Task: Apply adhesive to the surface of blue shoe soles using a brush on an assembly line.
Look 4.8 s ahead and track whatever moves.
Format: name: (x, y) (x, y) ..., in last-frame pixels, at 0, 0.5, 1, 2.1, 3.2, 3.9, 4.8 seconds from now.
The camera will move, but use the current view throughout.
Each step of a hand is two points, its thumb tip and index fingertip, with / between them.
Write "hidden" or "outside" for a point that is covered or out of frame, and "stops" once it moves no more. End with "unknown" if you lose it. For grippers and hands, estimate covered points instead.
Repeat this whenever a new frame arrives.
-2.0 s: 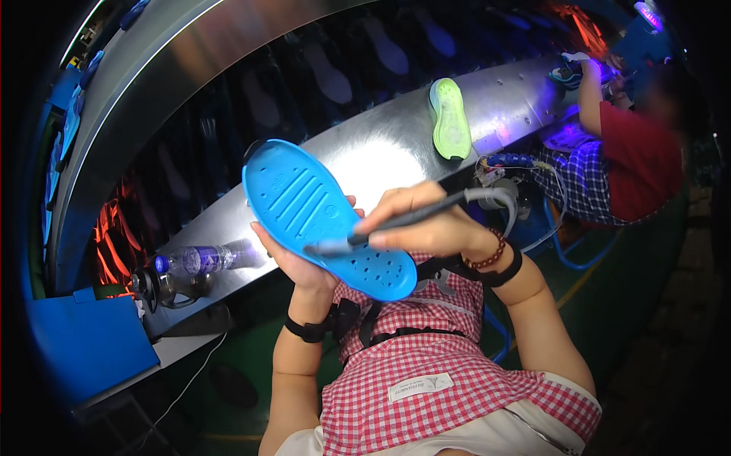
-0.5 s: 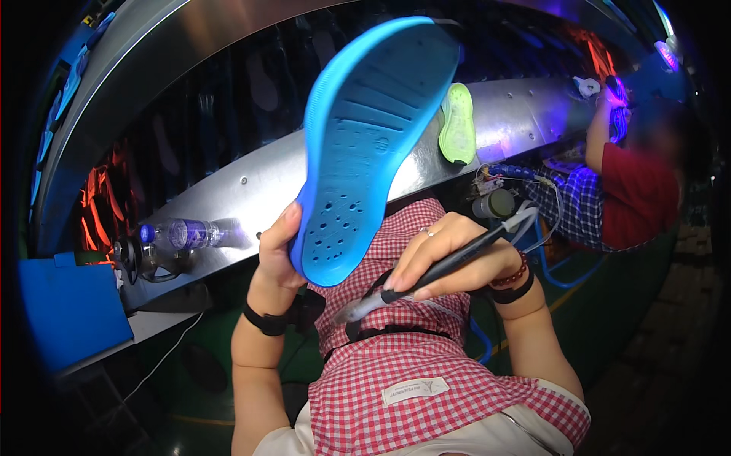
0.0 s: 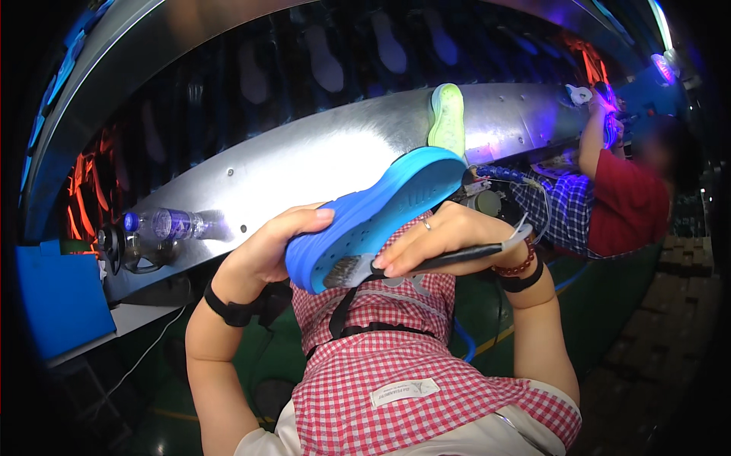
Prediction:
black-handled glue brush: (417, 263) (426, 230) (446, 259) (396, 268) (386, 245) (398, 251) (438, 249)
blue shoe sole: (377, 214) (352, 208) (309, 202) (283, 187) (292, 121) (311, 105) (359, 211)
left hand: (323, 204)/(356, 213) (271, 213)/(308, 208) (188, 202)/(249, 186) (197, 182)/(264, 126) (225, 181)/(296, 135) (235, 148)/(291, 128) (311, 203)/(330, 204)
right hand: (420, 277)/(403, 274) (426, 245)/(417, 237) (440, 278)/(432, 264) (380, 284)/(368, 272) (381, 261)/(368, 245) (385, 270)/(375, 257) (435, 258)/(413, 253)

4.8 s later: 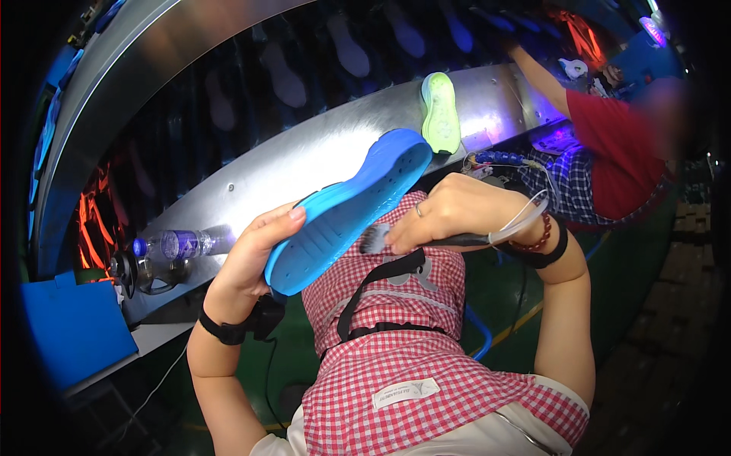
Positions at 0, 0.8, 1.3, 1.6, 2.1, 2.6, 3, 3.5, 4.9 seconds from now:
black-handled glue brush: (432, 239) (408, 141) (449, 149) (452, 151) (462, 148) (453, 143) (459, 149) (456, 147) (473, 141)
blue shoe sole: (348, 211) (336, 176) (238, 74) (123, 15) stops
left hand: (300, 208)/(323, 207) (292, 190)/(322, 181) (157, 125)/(219, 86) (97, 52)/(131, 22) outside outside outside outside outside
right hand: (430, 249)/(406, 247) (400, 142)/(390, 135) (463, 157)/(451, 144) (463, 152)/(452, 141) (465, 147)/(458, 137) (458, 140)/(452, 133) (465, 149)/(459, 142) (462, 145)/(457, 139) (487, 145)/(481, 139)

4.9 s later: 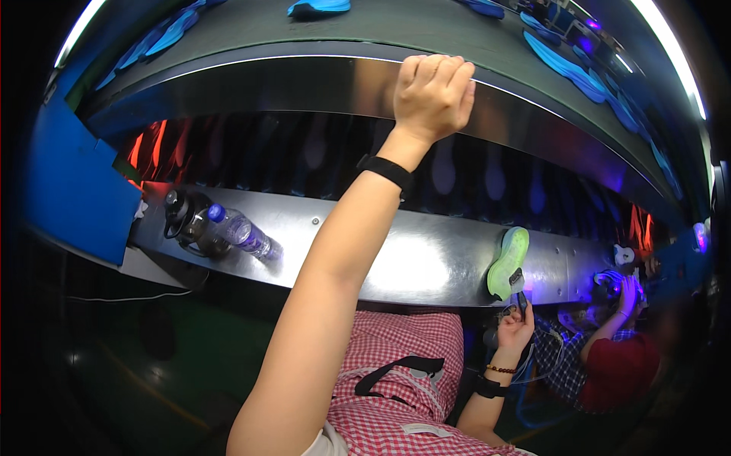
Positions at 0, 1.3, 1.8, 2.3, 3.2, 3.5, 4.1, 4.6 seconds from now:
black-handled glue brush: (521, 298) (523, 294) (518, 299) (508, 303) (509, 301) (507, 306) (504, 300) (509, 299)
blue shoe sole: (562, 65) (562, 65) (562, 65) (562, 65) (562, 65) (562, 65) (527, 55) (528, 91)
left hand: (468, 80)/(471, 68) (475, 79)/(468, 74) (471, 84)/(470, 72) (461, 80)/(465, 67) (454, 74)/(458, 53) (558, 78)/(560, 71) (570, 88)/(557, 57) (578, 106)/(554, 92)
right hand: (530, 306)/(527, 299) (533, 303)/(529, 297) (526, 306)/(523, 300) (518, 309)/(517, 305) (514, 308)/(516, 301) (511, 308)/(512, 300) (505, 302)/(505, 293) (511, 301)/(512, 293)

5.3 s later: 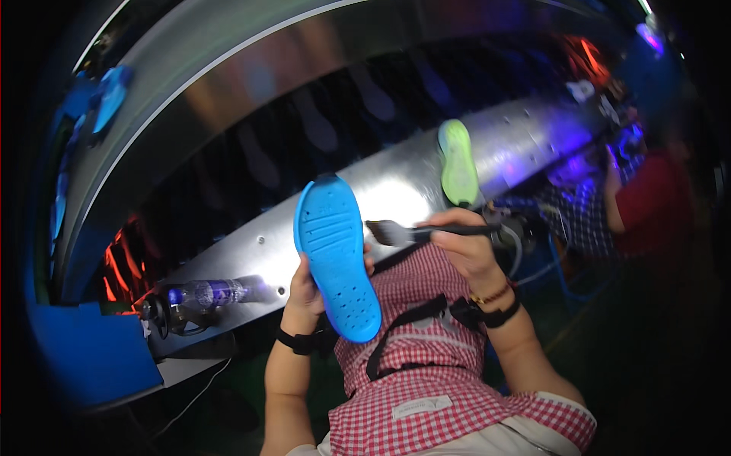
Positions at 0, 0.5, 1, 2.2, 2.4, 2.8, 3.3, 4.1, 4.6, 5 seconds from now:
black-handled glue brush: (432, 233) (394, 230) (406, 311) (410, 308) (421, 283) (415, 282) (418, 317) (445, 286) (412, 279) (414, 335)
blue shoe sole: (337, 258) (364, 274) (331, 257) (281, 262) (278, 261) (276, 242) (399, 235) (374, 279) (348, 283) (308, 271)
left hand: (297, 250)/(353, 232) (308, 255)/(372, 240) (278, 249)/(327, 226) (222, 285)/(262, 219) (211, 291)/(252, 217) (221, 281)/(271, 206) (338, 264)/(373, 252) (295, 301)/(332, 280) (281, 258)/(351, 239) (241, 272)/(291, 233)
right hand: (434, 238)/(428, 222) (390, 233)/(383, 222) (399, 318)/(388, 308) (409, 320)/(396, 307) (412, 308)/(401, 291) (411, 295)/(398, 279) (421, 332)/(405, 324) (446, 308)/(435, 299) (402, 293)/(392, 279) (406, 337)/(400, 332)

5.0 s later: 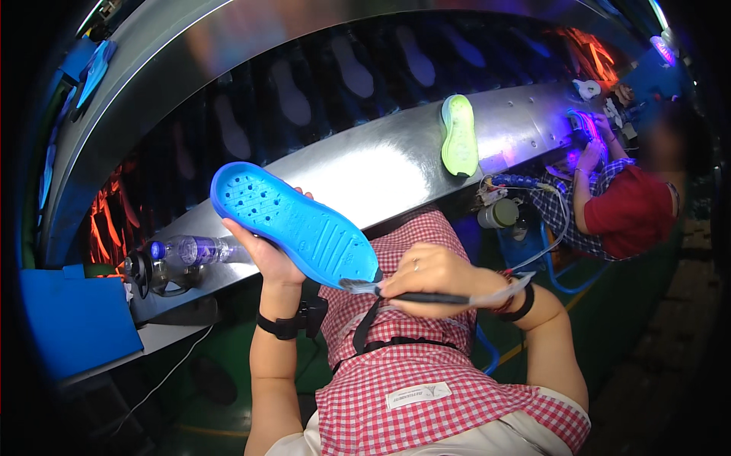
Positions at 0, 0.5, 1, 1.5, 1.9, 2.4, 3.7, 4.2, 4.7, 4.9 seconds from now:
black-handled glue brush: (405, 294) (410, 247) (428, 264) (398, 283) (398, 265) (405, 251) (444, 249) (447, 181) (483, 174) (481, 165)
blue shoe sole: (295, 226) (292, 227) (276, 219) (297, 169) (292, 152) (308, 147) (373, 237) (370, 212) (170, 53) (122, 25)
left hand: (225, 221)/(280, 182) (202, 227)/(266, 166) (180, 225)/(246, 154) (252, 220)/(309, 176) (241, 215)/(295, 170) (252, 210)/(295, 173) (324, 231)/(348, 237) (332, 219)/(359, 212) (118, 118)/(174, 76) (112, 50)/(156, 17)
right hand: (396, 297)/(390, 290) (394, 281)/(382, 264) (418, 279)/(404, 264) (390, 286)/(380, 270) (382, 282)/(373, 266) (392, 279)/(381, 265) (447, 265)/(427, 260) (441, 181)/(430, 172) (495, 179)/(483, 164) (482, 164)/(474, 153)

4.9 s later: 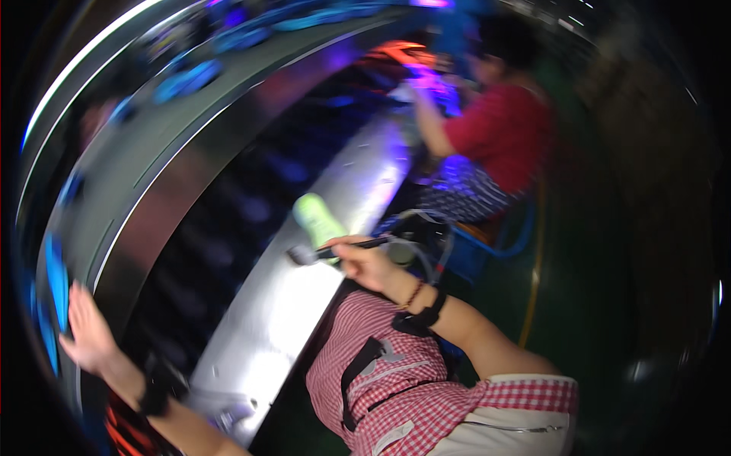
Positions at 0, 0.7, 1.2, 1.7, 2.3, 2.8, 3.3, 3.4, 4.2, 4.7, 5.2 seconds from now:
black-handled glue brush: (338, 250) (354, 235) (358, 236) (361, 237) (361, 241) (360, 242) (357, 241) (358, 240) (357, 246) (340, 258) (350, 253)
blue shoe sole: (186, 81) (186, 81) (186, 81) (186, 81) (186, 81) (186, 81) (186, 81) (186, 81) (186, 81) (186, 81) (165, 96)
left hand: (63, 305)/(74, 270) (364, 61)/(385, 60) (360, 68)/(372, 63) (367, 79)/(370, 70) (368, 86)/(362, 70) (376, 95)/(367, 76) (378, 103)/(367, 82) (381, 105)/(371, 83) (232, 156)/(219, 140) (129, 243)/(120, 233) (176, 124)/(168, 99)
right hand: (337, 249)/(327, 245) (330, 236)/(329, 235) (343, 235)/(343, 236) (351, 231)/(350, 231) (362, 235)/(361, 235) (369, 231)/(368, 230) (376, 227)/(375, 226) (376, 226)/(375, 225) (367, 240)/(364, 238) (344, 257)/(335, 254) (355, 250)/(344, 248)

